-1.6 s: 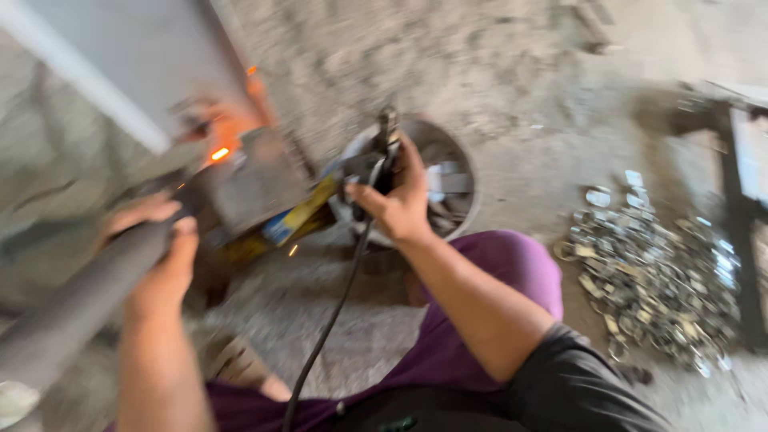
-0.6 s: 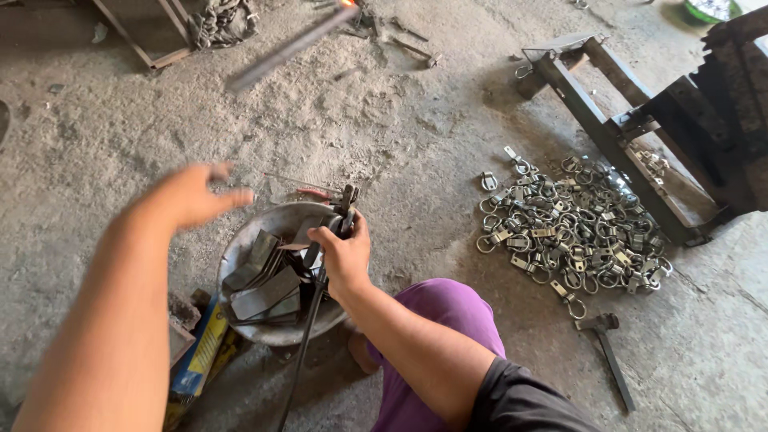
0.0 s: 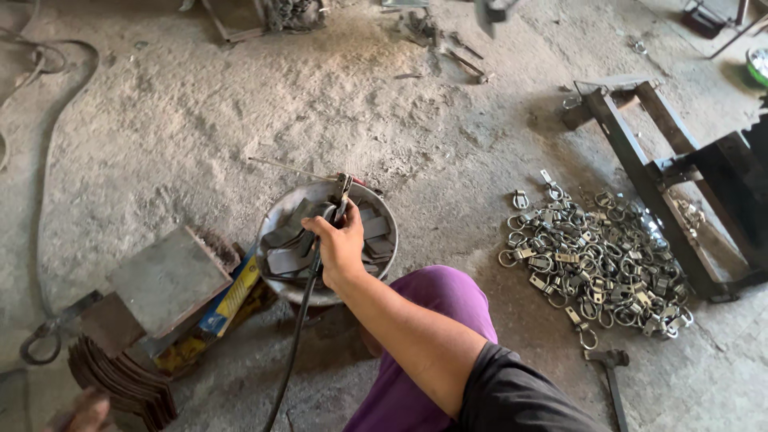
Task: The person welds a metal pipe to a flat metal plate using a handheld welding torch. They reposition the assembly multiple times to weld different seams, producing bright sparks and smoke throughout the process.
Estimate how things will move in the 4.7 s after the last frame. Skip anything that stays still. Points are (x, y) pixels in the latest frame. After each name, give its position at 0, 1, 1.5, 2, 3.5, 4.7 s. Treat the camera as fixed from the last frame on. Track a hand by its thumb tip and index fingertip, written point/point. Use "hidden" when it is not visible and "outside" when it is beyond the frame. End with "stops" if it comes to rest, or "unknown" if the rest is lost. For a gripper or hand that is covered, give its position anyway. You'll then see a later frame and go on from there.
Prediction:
welding electrode holder with cable: (335, 212) (296, 233) (330, 222) (334, 222) (306, 257) (241, 263)
left hand: (139, 378)/(115, 373) outside outside outside outside outside
right hand: (310, 220)/(329, 201) (280, 216)/(283, 213) (309, 207)/(315, 202) (309, 205)/(321, 208) (296, 251)/(300, 236) (235, 300)/(243, 235)

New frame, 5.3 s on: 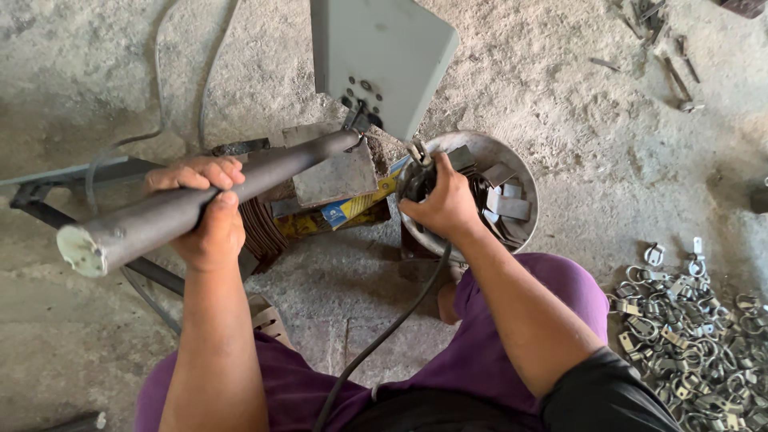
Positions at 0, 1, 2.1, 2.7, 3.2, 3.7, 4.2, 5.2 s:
welding electrode holder with cable: (420, 178) (408, 175) (408, 178) (406, 179) (409, 177) (409, 182) (408, 181) (386, 217)
left hand: (231, 194)/(188, 181) (214, 196)/(174, 183) (214, 181)/(176, 172) (203, 186)/(163, 170) (206, 175)/(172, 169) (200, 186)/(163, 171) (201, 182)/(161, 163) (205, 161)/(160, 153)
right hand: (403, 202)/(433, 154) (395, 200)/(416, 162) (394, 202)/(414, 168) (391, 203)/(411, 170) (392, 198)/(414, 162) (394, 203)/(414, 172) (394, 204)/(413, 170) (380, 233)/(391, 203)

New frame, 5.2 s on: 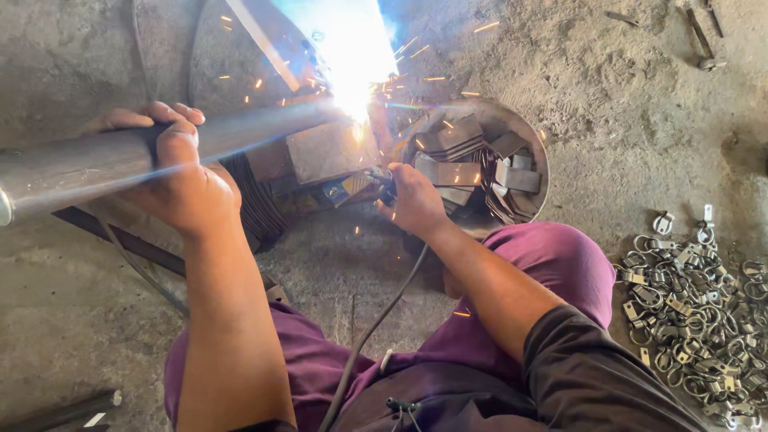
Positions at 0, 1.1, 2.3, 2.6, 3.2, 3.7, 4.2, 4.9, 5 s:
welding electrode holder with cable: (386, 184) (402, 169) (402, 171) (400, 171) (396, 174) (391, 185) (389, 183) (382, 186) (383, 186)
metal pipe with gray plate: (258, 126) (276, 129) (275, 135) (266, 133) (251, 128) (259, 122) (247, 123) (241, 136) (243, 136)
left hand: (175, 129)/(122, 122) (229, 129)/(178, 124) (247, 130)/(196, 122) (212, 126)/(157, 123) (172, 124)/(119, 117) (155, 122)/(98, 116) (135, 122)/(88, 118) (125, 148)/(88, 151) (124, 145)/(94, 144)
right hand: (381, 201)/(392, 169) (390, 187)/(405, 149) (389, 190)/(404, 154) (388, 189)/(404, 151) (385, 191)/(401, 153) (384, 201)/(390, 167) (381, 199)/(388, 164) (379, 202)/(384, 168) (379, 199)/(387, 171)

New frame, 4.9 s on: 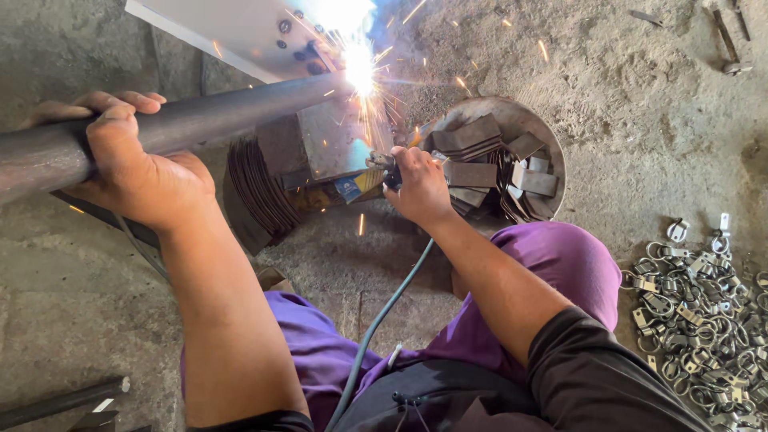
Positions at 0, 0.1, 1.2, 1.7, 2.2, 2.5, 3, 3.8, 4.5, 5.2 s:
welding electrode holder with cable: (391, 172) (392, 171) (398, 169) (395, 163) (393, 162) (393, 161) (394, 157) (499, 105) (451, 142) (481, 120)
metal pipe with gray plate: (240, 110) (243, 110) (249, 103) (251, 103) (251, 101) (249, 102) (247, 99) (327, 105) (397, 148) (393, 163)
left hand: (117, 116)/(78, 118) (117, 114)/(85, 110) (103, 114)/(73, 112) (82, 129)/(65, 133) (82, 131)/(76, 135) (86, 130)/(82, 137) (87, 133)/(86, 132) (337, 118)/(304, 97) (429, 253)/(432, 223) (414, 284)/(418, 269)
right hand: (387, 188)/(395, 153) (388, 185)/(397, 156) (388, 178)/(403, 147) (385, 180)/(398, 149) (384, 179)/(396, 148) (384, 180)/(395, 147) (386, 175)/(399, 147) (474, 123)/(493, 98) (433, 180)/(464, 109) (459, 169)/(497, 97)

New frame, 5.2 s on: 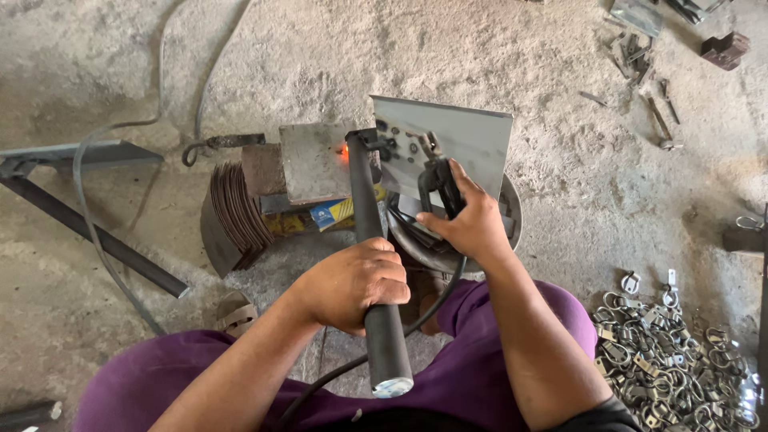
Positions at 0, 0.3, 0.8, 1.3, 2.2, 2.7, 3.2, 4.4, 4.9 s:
welding electrode holder with cable: (442, 180) (431, 179) (422, 179) (425, 178) (423, 181) (424, 183) (425, 192) (403, 152) (405, 152)
metal pipe with gray plate: (368, 210) (378, 214) (389, 225) (392, 226) (390, 230) (394, 232) (392, 242) (375, 203) (376, 202)
left hand: (382, 322)/(387, 307) (390, 327)/(395, 316) (405, 346)/(410, 342) (409, 346)/(414, 344) (401, 354)/(410, 353) (407, 349)/(411, 347) (397, 341)/(406, 334) (395, 278)/(406, 258) (397, 280)/(407, 258)
right hand: (423, 220)/(455, 162) (413, 217)/(438, 168) (414, 220)/(430, 169) (414, 218)/(430, 170) (415, 220)/(429, 174) (415, 219)/(430, 176) (402, 219)/(412, 174) (400, 191)/(409, 144) (400, 191)/(409, 143)

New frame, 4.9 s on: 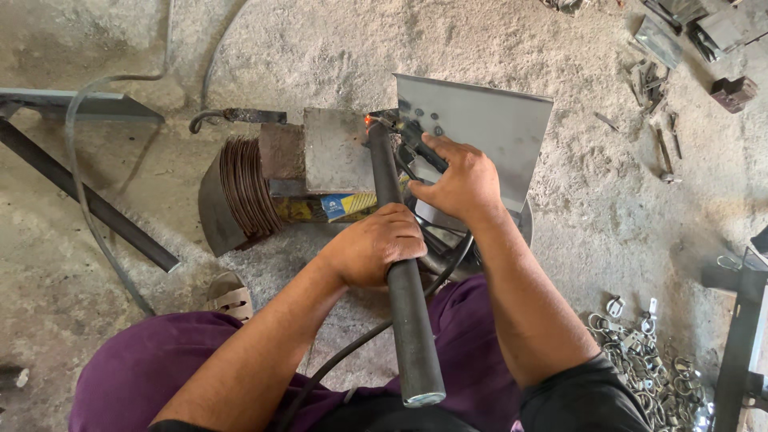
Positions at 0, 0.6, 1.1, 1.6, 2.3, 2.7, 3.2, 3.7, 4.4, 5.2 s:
welding electrode holder with cable: (420, 144) (414, 153) (446, 165) (429, 148) (428, 144) (432, 140) (433, 127) (403, 156) (388, 160) (397, 159)
metal pipe with gray plate: (390, 196) (392, 197) (407, 273) (397, 198) (395, 198) (394, 196) (400, 194) (354, 213) (352, 209) (349, 209)
left hand: (406, 278)/(418, 257) (406, 275)/(419, 256) (405, 274)/(418, 259) (410, 268)/(420, 252) (409, 272)/(419, 256) (413, 279)/(425, 261) (451, 266)/(453, 236) (395, 303)/(393, 278) (389, 293)/(382, 271) (383, 290)/(375, 266)
right hand: (412, 185)/(426, 135) (417, 188)/(422, 142) (421, 177)/(432, 140) (414, 178)/(433, 132) (415, 177)/(434, 132) (420, 175)/(440, 131) (420, 168)/(444, 119) (397, 193)/(410, 146) (384, 195)/(395, 149) (389, 193)/(405, 148)

